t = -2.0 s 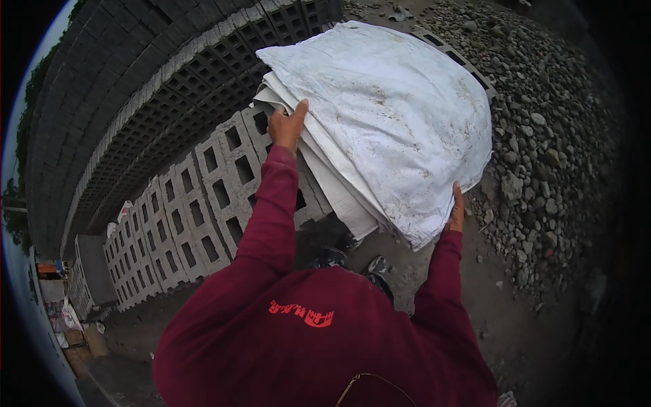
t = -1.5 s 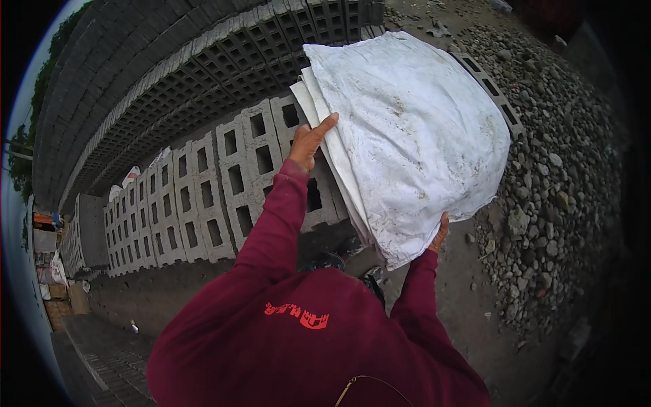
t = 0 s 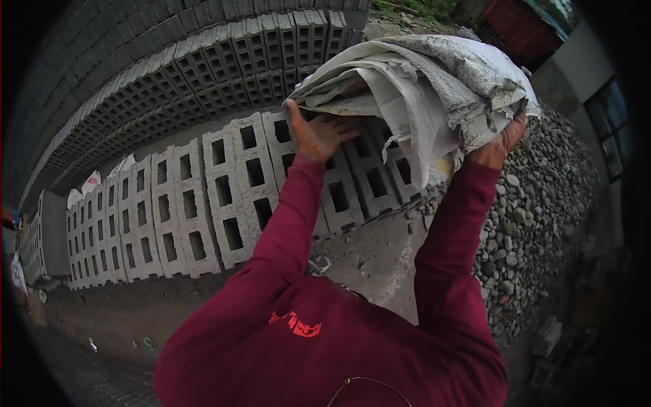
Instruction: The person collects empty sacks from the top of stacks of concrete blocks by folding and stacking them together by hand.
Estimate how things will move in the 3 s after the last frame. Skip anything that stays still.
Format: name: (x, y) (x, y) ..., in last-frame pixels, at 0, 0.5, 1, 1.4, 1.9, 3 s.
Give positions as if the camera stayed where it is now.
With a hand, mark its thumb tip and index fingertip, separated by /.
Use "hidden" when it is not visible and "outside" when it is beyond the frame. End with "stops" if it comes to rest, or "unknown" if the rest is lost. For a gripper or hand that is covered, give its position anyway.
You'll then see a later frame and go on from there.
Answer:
bundle of empty white sacks: (432, 92) (549, 120) (586, 309) (532, 383) outside outside
left hand: (284, 102)/(328, 102) outside (573, 238)/(567, 251) (449, 254)/(434, 252) (520, 283)/(517, 283) (541, 365)/(539, 365)

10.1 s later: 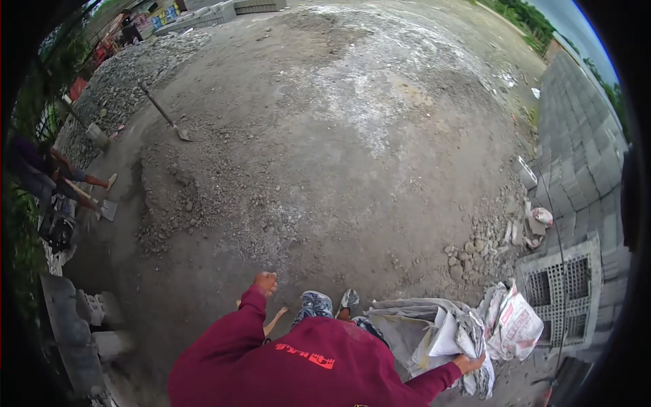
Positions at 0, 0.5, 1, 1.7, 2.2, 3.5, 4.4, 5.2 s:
bundle of empty white sacks: (437, 338) (447, 252) (427, 164) (341, 82) (312, 50) (265, 19) (254, 12) (231, 10)
left hand: (274, 274)/(275, 278) (265, 251)/(264, 256) (251, 156)/(253, 162) (223, 133)/(225, 138) (205, 64)/(206, 67) (193, 37)/(194, 40) (199, 35)/(200, 36) (198, 29)/(200, 28)
right hand: (474, 353)/(484, 350) (489, 254)/(496, 254) (446, 123)/(454, 118) (342, 37)/(345, 36) (309, 16)/(313, 14) outside outside outside

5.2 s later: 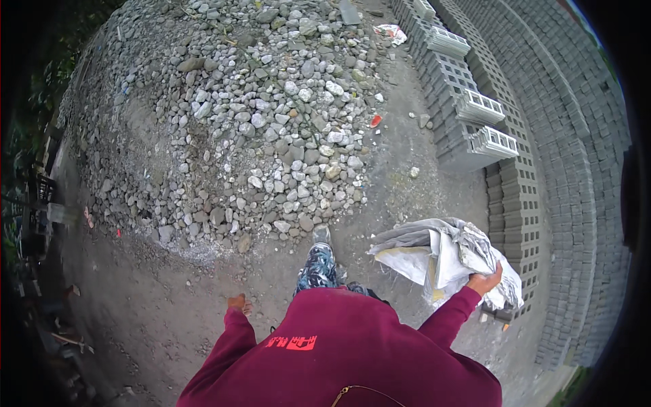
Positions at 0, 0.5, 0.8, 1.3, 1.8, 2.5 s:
bundle of empty white sacks: (448, 259) (446, 113) (371, 52) (295, 70) (295, 70) hidden
left hand: (244, 294)/(248, 299) (244, 223)/(247, 225) (283, 285)/(286, 285) (352, 292)/(348, 296) (369, 339)/(369, 335) (231, 393)/(233, 383)
right hand: (493, 262)/(498, 252) (471, 57)/(466, 55) (350, 3)/(354, 5) (251, 178)/(256, 180) (300, 169)/(304, 168) (180, 360)/(188, 353)

